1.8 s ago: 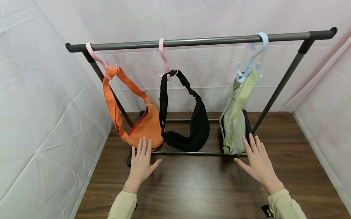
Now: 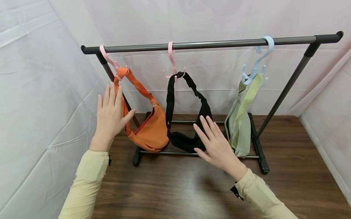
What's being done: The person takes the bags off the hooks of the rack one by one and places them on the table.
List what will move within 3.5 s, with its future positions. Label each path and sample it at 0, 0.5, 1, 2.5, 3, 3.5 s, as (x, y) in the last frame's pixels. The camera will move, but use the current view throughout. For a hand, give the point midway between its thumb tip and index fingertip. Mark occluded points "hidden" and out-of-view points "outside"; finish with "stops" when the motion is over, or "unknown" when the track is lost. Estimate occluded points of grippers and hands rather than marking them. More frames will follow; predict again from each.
left hand: (127, 100) (117, 82) (108, 62) (104, 53) stops
right hand: (191, 135) (181, 135) (179, 138) (165, 141) (150, 115) (137, 84)

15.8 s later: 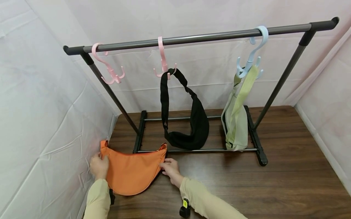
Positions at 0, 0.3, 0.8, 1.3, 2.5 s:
left hand: (103, 153) (110, 141) (133, 117) (146, 90) (159, 47)
right hand: (159, 160) (161, 159) (171, 154) (185, 142) (187, 144)

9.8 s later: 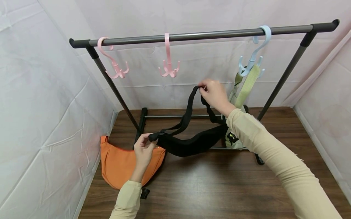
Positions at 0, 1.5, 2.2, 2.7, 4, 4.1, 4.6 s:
black shoulder bag: (191, 144) (172, 138) (177, 145) (179, 151) (188, 168) (190, 168) (191, 167)
left hand: (154, 136) (128, 135) (132, 138) (135, 140) (154, 147) stops
right hand: (194, 88) (204, 129) (203, 134) (204, 141) (215, 156) (216, 155) (216, 152)

